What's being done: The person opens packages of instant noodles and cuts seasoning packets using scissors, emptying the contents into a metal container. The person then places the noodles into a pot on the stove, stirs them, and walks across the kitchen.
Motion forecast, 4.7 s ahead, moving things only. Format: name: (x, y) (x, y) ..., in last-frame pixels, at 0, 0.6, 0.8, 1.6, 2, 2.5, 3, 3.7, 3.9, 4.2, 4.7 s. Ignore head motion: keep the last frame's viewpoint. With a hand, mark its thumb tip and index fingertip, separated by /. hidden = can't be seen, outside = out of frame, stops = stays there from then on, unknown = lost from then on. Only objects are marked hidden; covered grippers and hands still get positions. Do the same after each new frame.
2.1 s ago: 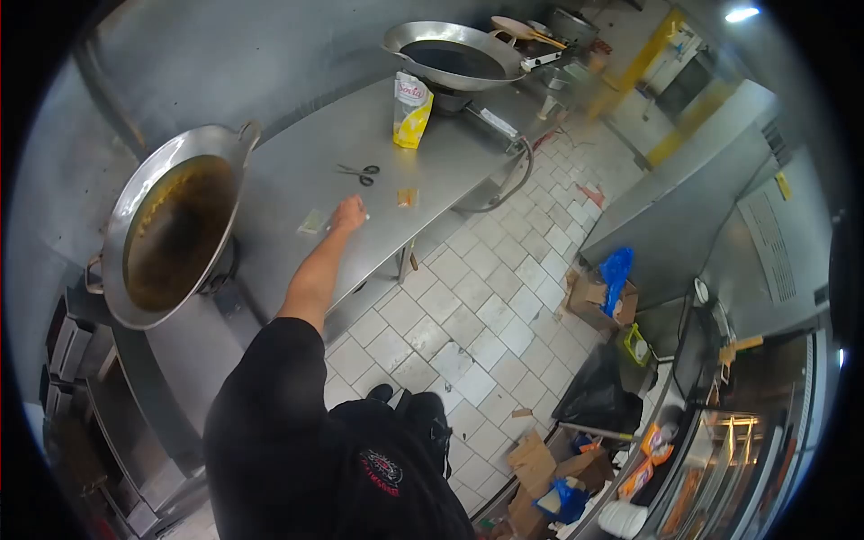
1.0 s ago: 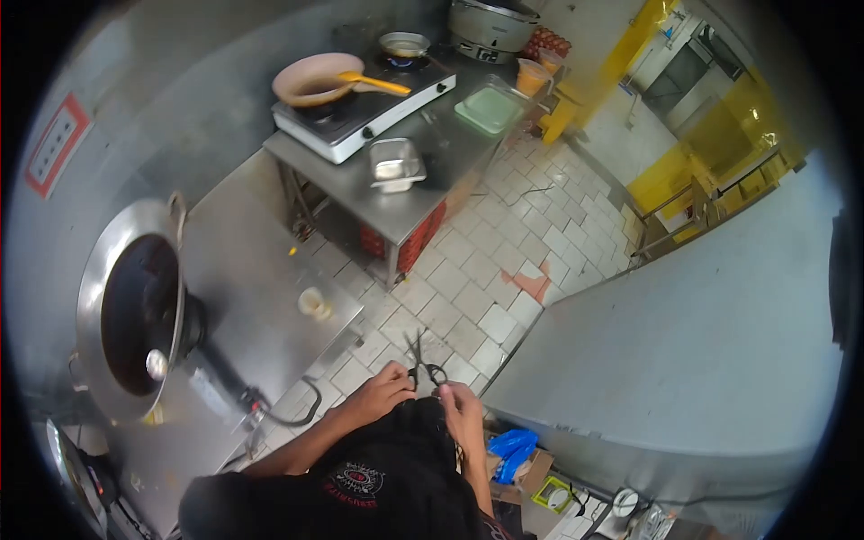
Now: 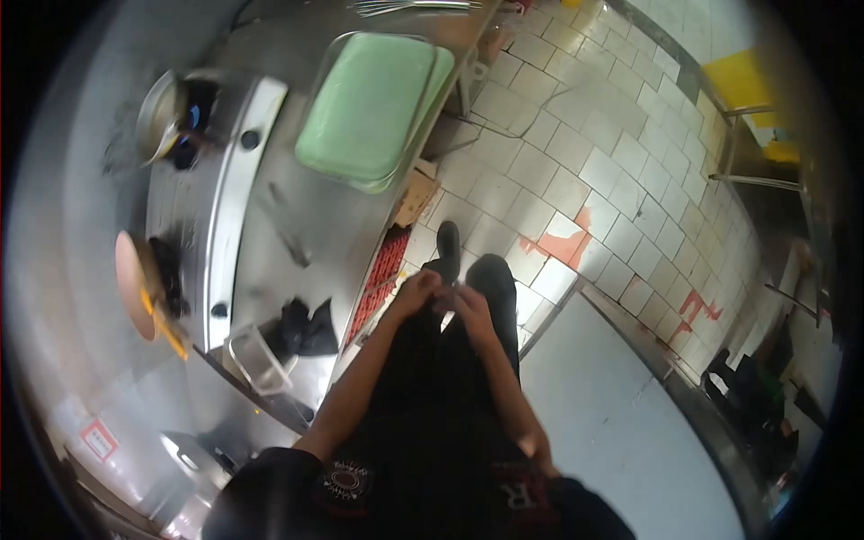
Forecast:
black-handled scissors: (447, 294) (535, 274) (543, 272) (547, 263) (565, 228) (369, 241) (326, 265) (249, 313) (249, 313) (249, 313) hidden
orange and white instant noodle package: hidden hidden hidden hidden (480, 252) (319, 283) (303, 332) (247, 400) (259, 402) (277, 395) (276, 359)
left hand: (434, 282)/(434, 281) (387, 171)/(376, 166) (388, 174)/(376, 166) (392, 169)/(382, 167) (473, 271)/(454, 240) (330, 298)/(312, 286) (298, 339)/(283, 329) (212, 396)/(228, 378) (217, 389)/(246, 378) (221, 366)/(256, 362) (229, 350)/(244, 346)
right hand: (449, 297)/(443, 292) (529, 290)/(518, 296) (534, 290)/(524, 297) (538, 281)/(531, 286) (557, 241)/(543, 241) (337, 259)/(339, 255) (355, 202)/(369, 191) (262, 417)/(220, 390) (273, 421)/(233, 397) (263, 392)/(245, 383) (257, 333)/(260, 330)

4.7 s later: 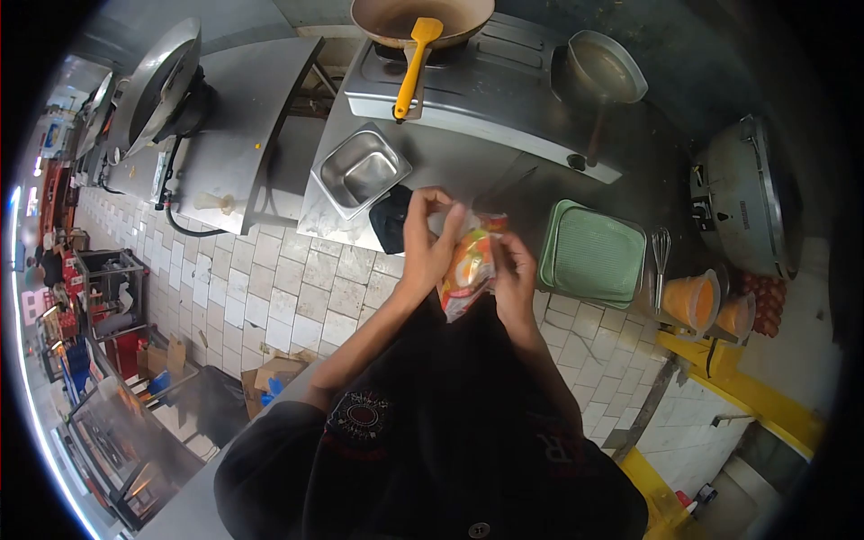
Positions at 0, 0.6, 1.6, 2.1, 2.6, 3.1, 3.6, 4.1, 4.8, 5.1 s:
orange and white instant noodle package: (466, 267) (491, 268) (532, 270) (543, 295) (526, 302) (525, 289) (516, 326) (513, 342) (483, 294) (410, 241)
silver foil seasoning packet: hidden hidden hidden hidden hidden hidden hidden hidden (504, 248) (445, 188)
left hand: (463, 212)/(463, 223) (493, 260)/(488, 253) (536, 315)/(522, 291) (530, 292)/(535, 252) (454, 199)/(473, 207) (498, 352)/(535, 248) (481, 375)/(528, 290) (477, 378)/(515, 321) (465, 340)/(488, 274) (436, 265)/(407, 231)
right hand: (485, 245)/(485, 245) (504, 253)/(506, 256) (568, 275)/(552, 261) (565, 291)/(555, 278) (548, 302)/(537, 291) (581, 307)/(552, 288) (537, 311)/(532, 305) (510, 322)/(507, 315) (537, 241)/(533, 233) (459, 199)/(460, 188)

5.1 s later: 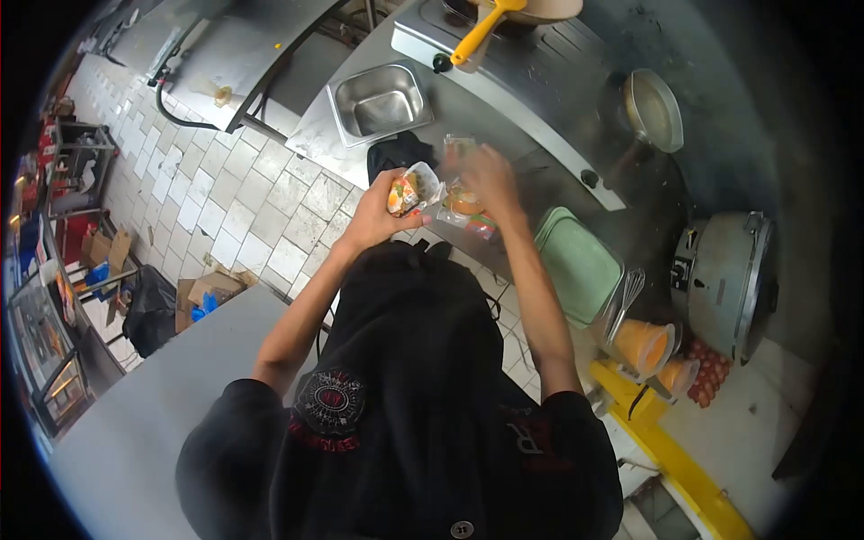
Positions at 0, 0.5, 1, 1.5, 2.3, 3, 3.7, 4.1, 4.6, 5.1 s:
orange and white instant noodle package: (410, 190) (438, 177) (504, 219) hidden hidden hidden hidden hidden (508, 224) (508, 224)
orange and white instant noodle package: (467, 208) (474, 219) (543, 250) (513, 215) (519, 219) (560, 235) (599, 255) (613, 278) (571, 322) (489, 334)
left hand: (429, 224)/(410, 180) (448, 202)/(434, 156) (504, 236)/(513, 192) (504, 203)/(512, 203) (505, 215)/(524, 200) (521, 196)/(524, 189) (565, 238)/(589, 178) (535, 291)/(584, 200) (473, 342)/(556, 258) (427, 355)/(487, 320)
right hand: (470, 168)/(475, 157) (477, 245)/(494, 206) (556, 280)/(548, 257) (539, 242)/(558, 236) (523, 222)/(524, 218) (585, 250)/(576, 238) (577, 273)/(584, 269) (607, 304)/(601, 288) (571, 304)/(558, 293) (491, 322)/(499, 317)

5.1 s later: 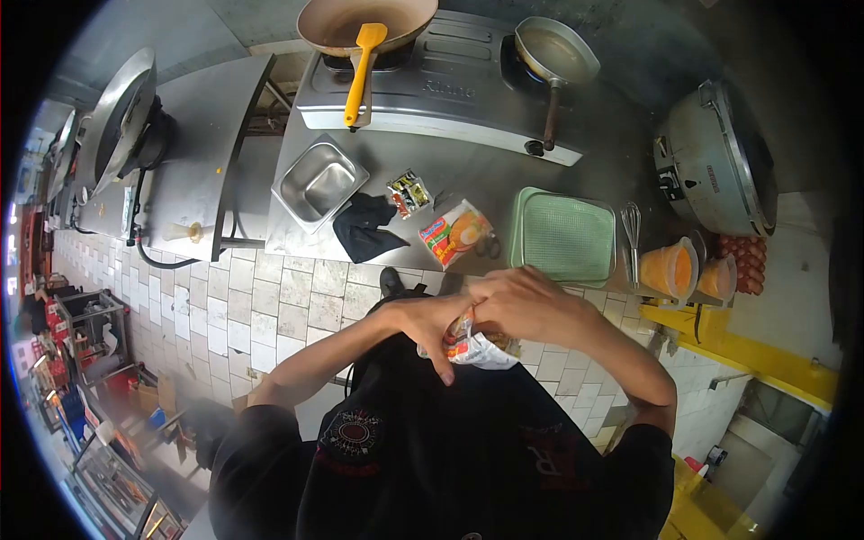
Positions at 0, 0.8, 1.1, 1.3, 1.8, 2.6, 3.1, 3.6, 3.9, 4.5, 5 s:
orange and white instant noodle package: (477, 343) (419, 208) (402, 220) stops
silver foil seasoning packet: (409, 193) (409, 193) (409, 193) (416, 178) (388, 182) (314, 216) (446, 224) (458, 239) (442, 226) (470, 204) (490, 229)
silver foil seasoning packet: hidden (487, 216) (474, 224) (471, 216) (409, 182) (400, 193) (464, 206) (468, 235) (472, 220) (485, 209) (475, 228)
left hand: (443, 382)/(488, 327) (430, 226)/(403, 192) (405, 178)/(396, 166) (399, 167)/(395, 159) (384, 175)/(377, 171) (365, 200)/(364, 196) (440, 220)/(446, 206) (465, 246)/(469, 226) (460, 230)/(459, 218) (459, 214)/(457, 232) (469, 213)/(471, 215)
right hand: (481, 331)/(489, 322) (499, 217)/(500, 207) (485, 229)/(487, 219) (479, 219)/(482, 207) (414, 176)/(423, 164) (402, 207)/(407, 202) (455, 214)/(470, 187) (457, 219)/(468, 192) (476, 207)/(488, 208) (475, 206)/(486, 211) (498, 206)/(489, 217)

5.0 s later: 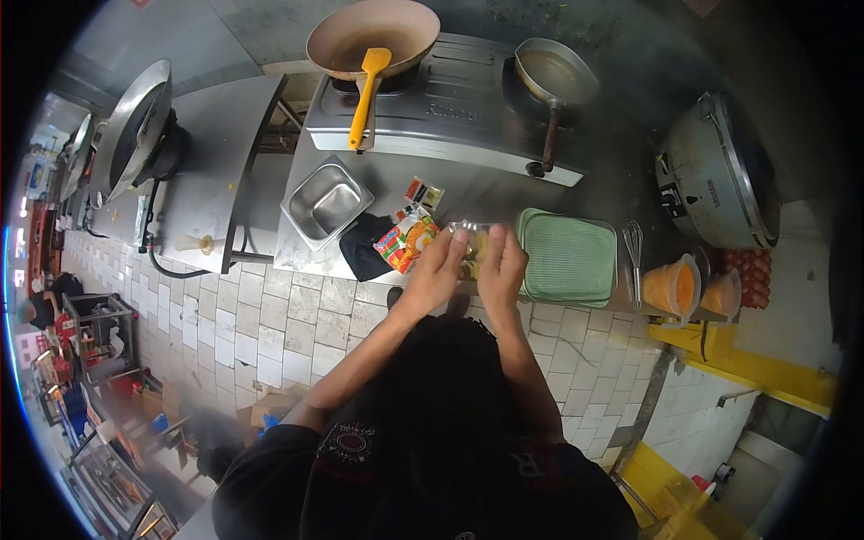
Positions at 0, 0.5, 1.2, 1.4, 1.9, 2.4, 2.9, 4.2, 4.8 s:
black-handled scissors: (488, 268) (488, 268) (488, 268) (488, 268) (490, 266) (491, 264) (492, 263) (328, 293) (323, 285)
silver foil seasoning packet: (468, 247) (482, 252) (483, 255) (581, 254) (492, 253) (446, 252) (362, 241) (284, 256) (282, 254)
silver foil seasoning packet: (471, 248) (485, 253) (484, 257) (582, 255) (492, 254) (447, 253) (363, 242) (284, 257) (282, 254)
left hand: (464, 234)/(468, 235) (474, 236)/(471, 242) (460, 230)/(473, 239) (421, 228)/(456, 239) (426, 236)/(447, 242) (425, 240)/(445, 252) (346, 235)/(369, 244) (266, 258)/(288, 256) (266, 256)/(287, 257)
right hand: (493, 227)/(485, 237) (507, 231)/(497, 243) (516, 228)/(504, 236) (575, 225)/(560, 224) (492, 237)/(500, 241) (454, 229)/(457, 230) (485, 269)/(494, 273) (312, 309)/(336, 304) (311, 295)/(331, 297)

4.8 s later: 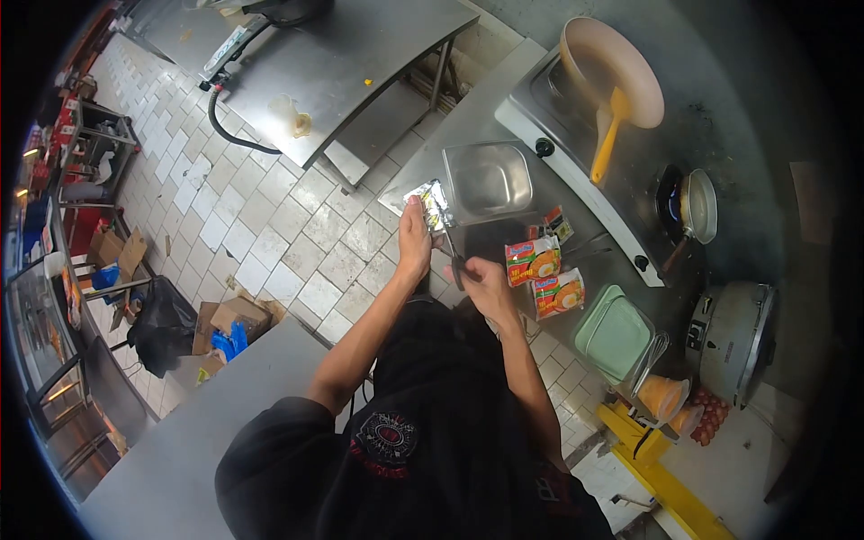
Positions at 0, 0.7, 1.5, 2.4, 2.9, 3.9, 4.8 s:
black-handled scissors: (456, 263) (443, 238) (453, 229) stops
silver foil seasoning packet: (431, 205) (430, 214) (478, 173) (498, 176) (499, 172) (493, 173) (485, 173)
silver foil seasoning packet: (432, 207) (431, 216) (479, 175) (499, 178) (500, 172) (494, 174) (486, 175)
left hand: (412, 197)/(435, 212) (421, 206)/(437, 217) (492, 171)/(478, 160) (497, 185)/(489, 170) (493, 179)/(487, 170) (482, 178)/(480, 170) (480, 176)/(475, 172)
right hand: (448, 271)/(462, 282) (435, 235)/(444, 255) (447, 238)/(462, 239) (508, 184)/(509, 179) (516, 177)/(518, 174) (505, 179)/(506, 170) (498, 181)/(499, 180)

